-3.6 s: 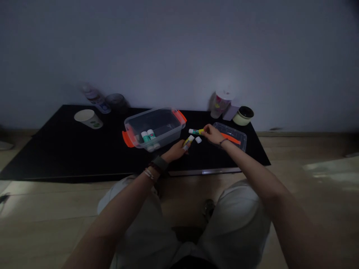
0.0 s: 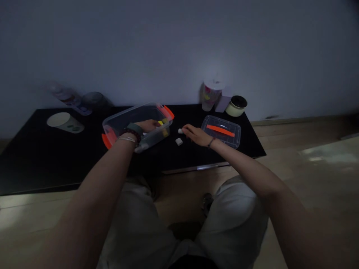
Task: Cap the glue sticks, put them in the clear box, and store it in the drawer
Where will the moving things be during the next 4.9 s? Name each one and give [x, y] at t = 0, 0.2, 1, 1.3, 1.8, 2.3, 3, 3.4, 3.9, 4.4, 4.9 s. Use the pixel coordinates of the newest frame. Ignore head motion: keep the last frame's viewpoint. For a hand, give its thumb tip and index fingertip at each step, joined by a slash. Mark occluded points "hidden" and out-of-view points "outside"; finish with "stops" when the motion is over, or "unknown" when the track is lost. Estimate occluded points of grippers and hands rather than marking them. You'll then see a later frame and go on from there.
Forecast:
yellow glue stick: [164, 131] [163, 130] [154, 136] stops
yellow glue stick cap: [160, 123] [160, 125] [144, 127] stops
green and white glue stick: [183, 132] [183, 131] [186, 132] [189, 134] [188, 139] [184, 139] [175, 146] [176, 148] [175, 149] [170, 146] [170, 152]
white glue stick cap: [179, 141] [179, 141] [175, 143] [174, 143] [174, 141] [173, 141] [163, 147] [165, 149] [165, 150] hidden hidden
left hand: [161, 129]/[159, 127] [159, 123]/[162, 120] [176, 146]/[181, 143] [177, 146]/[177, 141] [180, 141]/[180, 138] [178, 134]/[180, 140] [162, 118]/[178, 125] [166, 122]/[181, 129] [164, 123]/[178, 129] [165, 119]/[164, 128] [161, 115]/[165, 123]
right hand: [182, 130]/[182, 133] [183, 134]/[184, 135] [192, 137]/[189, 130] [193, 140]/[193, 134] [193, 144]/[190, 138] [188, 142]/[186, 136] [177, 148]/[179, 142] [178, 149]/[181, 144] [175, 151]/[178, 146] [169, 154]/[174, 156] [163, 161]/[172, 157]

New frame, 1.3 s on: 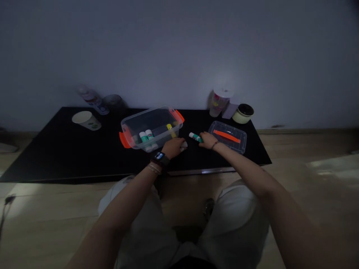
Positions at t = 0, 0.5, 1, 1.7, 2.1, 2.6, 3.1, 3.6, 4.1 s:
green and white glue stick: [196, 137] [196, 142] [192, 142] [185, 147] [185, 149] [185, 151] [181, 147] [182, 152] [182, 144]
white glue stick cap: [185, 145] [185, 142] [185, 142] [177, 146] [179, 149] [178, 150] hidden hidden hidden
left hand: [184, 148]/[185, 144] [188, 143]/[188, 141] [187, 137]/[188, 142] [174, 121]/[189, 129] [177, 125]/[191, 132] [176, 125]/[188, 132] [177, 122]/[176, 130] [175, 118]/[178, 126] [180, 124]/[181, 129]
right hand: [200, 144]/[200, 138] [200, 147]/[197, 141] [196, 145]/[194, 139] [186, 149]/[188, 144] [187, 150]/[189, 146] [184, 153]/[187, 148] [178, 155]/[182, 157] [174, 160]/[182, 157] [178, 154]/[183, 154]

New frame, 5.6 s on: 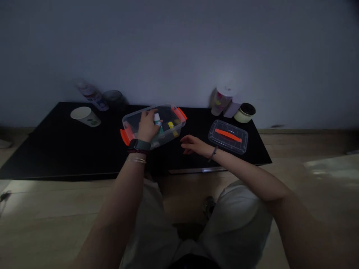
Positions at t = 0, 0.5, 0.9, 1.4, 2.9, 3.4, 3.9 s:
clear plastic box with orange latches: [154, 126] [157, 127] [158, 128] [162, 129] [188, 137] [189, 137] [187, 140]
clear lid with orange handle: [228, 137] [228, 137] [228, 137] [228, 137] [234, 136] [227, 118] [192, 127]
green and white glue stick: [159, 124] [163, 132] [198, 142] stops
white glue stick cap: [157, 117] [163, 123] [168, 128] [168, 128] [168, 128] [168, 128] hidden
left hand: [161, 122]/[158, 112] [157, 135]/[155, 133] [163, 122]/[163, 121] [159, 143]/[165, 138] [164, 131]/[163, 126] [163, 127]/[169, 131] [162, 126]/[168, 130]
right hand: [180, 147]/[180, 143] [182, 148]/[182, 144] [183, 148]/[182, 144] [196, 135]/[196, 132] [232, 139]/[236, 133] [230, 124]/[231, 120] [203, 133]/[199, 126]

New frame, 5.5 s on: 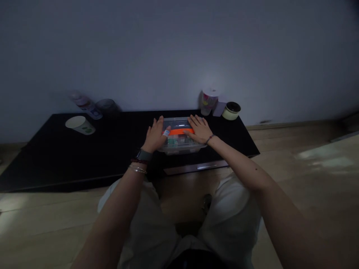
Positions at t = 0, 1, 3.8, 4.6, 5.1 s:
clear plastic box with orange latches: [182, 139] [181, 139] [182, 131] stops
clear lid with orange handle: [181, 132] [181, 133] [182, 125] stops
left hand: [170, 128]/[164, 117] [160, 131]/[154, 127] [161, 127]/[156, 122] [163, 161]/[167, 156] [164, 178]/[170, 171]
right hand: [184, 131]/[187, 119] [201, 127]/[202, 134] [196, 128]/[195, 126] [207, 162]/[205, 163] [205, 170]/[206, 174]

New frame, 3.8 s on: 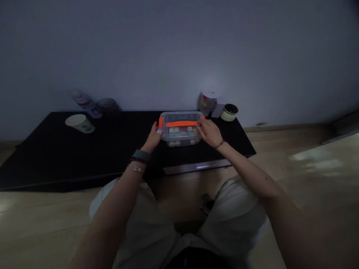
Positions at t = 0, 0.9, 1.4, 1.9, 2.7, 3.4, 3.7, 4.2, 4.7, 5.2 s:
clear plastic box with orange latches: [182, 131] [184, 132] [184, 132] [184, 132] [182, 131] [195, 149] [205, 175] [203, 180] [193, 182] [191, 183]
clear lid with orange handle: [182, 125] [183, 125] [183, 125] [183, 125] [182, 124] [194, 145] [205, 171] [203, 178] [193, 180] [190, 182]
white drawer with metal handle: [203, 167] [204, 166] [206, 168] [209, 181] [208, 191] [211, 197] stops
left hand: [161, 126]/[156, 121] [163, 159]/[167, 155] [163, 177]/[169, 170] [169, 193]/[178, 185] [173, 203]/[178, 199] [176, 209]/[178, 205] [176, 209]/[179, 204] [174, 211]/[179, 206] [173, 213]/[181, 205] [175, 211]/[176, 208]
right hand: [195, 128]/[195, 125] [205, 161]/[203, 162] [203, 169]/[204, 173] [186, 163]/[183, 160] [187, 123]/[182, 117] [196, 150]/[194, 142] [207, 173]/[205, 167] [205, 183]/[201, 176] [195, 184]/[193, 177] [191, 187]/[188, 180]

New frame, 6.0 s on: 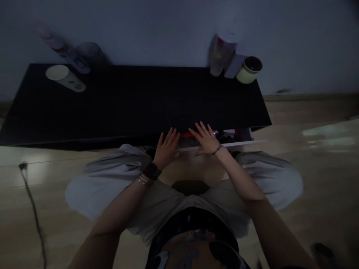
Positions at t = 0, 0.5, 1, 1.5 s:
white drawer with metal handle: [216, 146] [215, 138] [215, 135] [215, 135]
left hand: [177, 151]/[179, 133] [173, 139]/[177, 129] [170, 135]/[176, 130] [171, 136]/[176, 129]
right hand: [195, 153]/[190, 130] [197, 137]/[193, 126] [196, 132]/[191, 126] [196, 132]/[192, 126]

